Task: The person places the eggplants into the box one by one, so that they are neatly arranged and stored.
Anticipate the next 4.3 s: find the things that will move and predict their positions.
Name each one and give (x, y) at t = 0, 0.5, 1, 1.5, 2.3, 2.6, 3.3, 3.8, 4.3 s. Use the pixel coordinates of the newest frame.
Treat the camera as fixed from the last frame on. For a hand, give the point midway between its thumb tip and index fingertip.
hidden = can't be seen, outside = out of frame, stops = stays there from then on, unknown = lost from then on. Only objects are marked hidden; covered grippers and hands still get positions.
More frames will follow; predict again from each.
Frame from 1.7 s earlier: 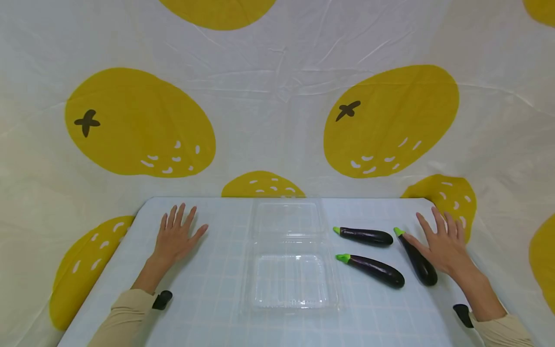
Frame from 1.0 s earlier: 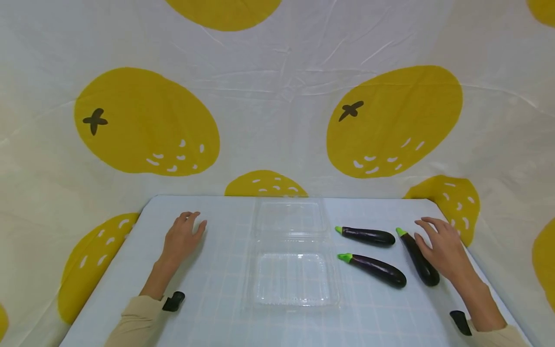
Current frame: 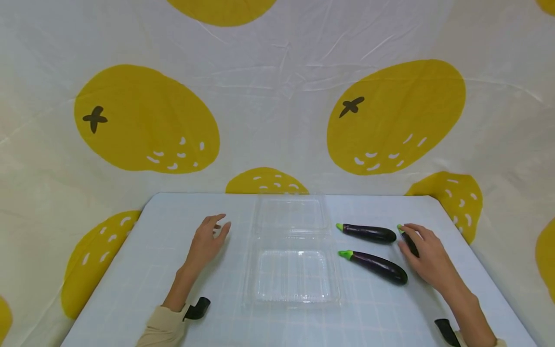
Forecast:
dark purple eggplant: (377, 265) (377, 265) (377, 265) (374, 263) (373, 258) (375, 251) (364, 242) (347, 242) (323, 247)
left hand: (225, 222) (238, 225) (247, 230) (253, 237) stops
right hand: (402, 238) (386, 243) (373, 251) (366, 261) (369, 260) (372, 254) (360, 245) (341, 246) (318, 252)

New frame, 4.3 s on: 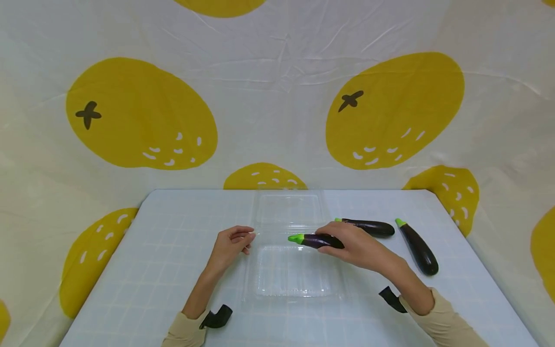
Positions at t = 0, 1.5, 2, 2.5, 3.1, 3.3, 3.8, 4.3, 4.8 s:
dark purple eggplant: (323, 242) (291, 278) (290, 279) stops
right hand: (317, 246) (285, 283) (283, 284) (291, 273) (311, 251) (318, 245) (336, 231) (348, 225) (357, 226)

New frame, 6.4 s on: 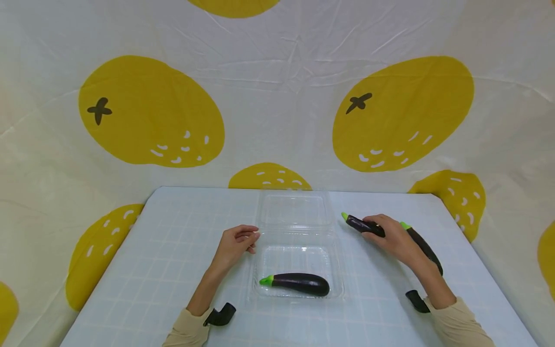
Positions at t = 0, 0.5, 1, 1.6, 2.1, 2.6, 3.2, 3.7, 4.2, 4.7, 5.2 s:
dark purple eggplant: (370, 228) (366, 228) (353, 228) (334, 233) (317, 242) (301, 250) (295, 258) (296, 263) (295, 266) stops
right hand: (366, 230) (363, 229) (350, 233) (331, 239) (314, 247) (298, 255) (289, 263) (290, 267) (289, 268) (302, 257) (323, 244)

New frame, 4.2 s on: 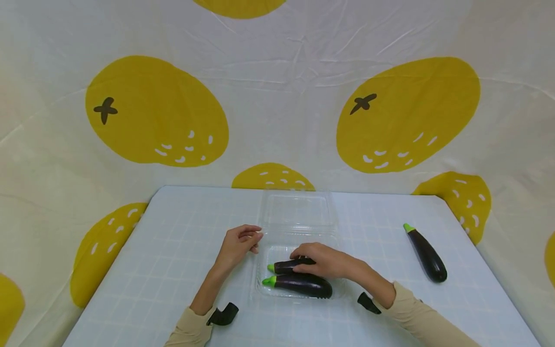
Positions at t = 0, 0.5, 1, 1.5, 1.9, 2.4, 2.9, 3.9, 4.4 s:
right hand: (291, 268) (305, 257) (326, 245) (347, 239) (361, 239) (383, 237) (400, 236) (421, 246) (424, 248)

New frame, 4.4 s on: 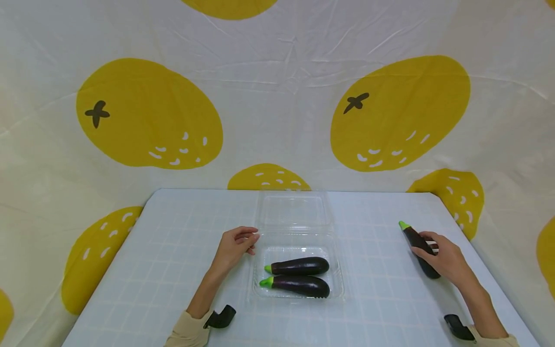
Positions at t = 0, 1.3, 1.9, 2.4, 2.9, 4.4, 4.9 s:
dark purple eggplant: (421, 247) (404, 239) (390, 235) (372, 234) (351, 232) (300, 241) (299, 248)
right hand: (420, 245) (403, 238) (389, 233) (372, 233) (350, 234) (298, 246) (295, 253)

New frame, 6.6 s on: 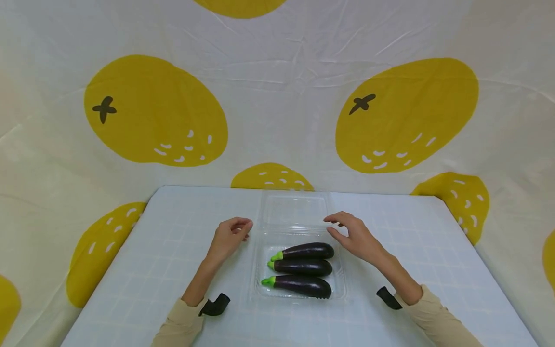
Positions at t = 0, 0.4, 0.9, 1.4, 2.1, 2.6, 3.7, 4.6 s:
left hand: (250, 226) (252, 219) (258, 213) (259, 214) (259, 210) (260, 209) (256, 216) (253, 234)
right hand: (327, 228) (332, 219) (332, 212) (334, 213) (337, 208) (339, 207) (345, 218) (349, 239)

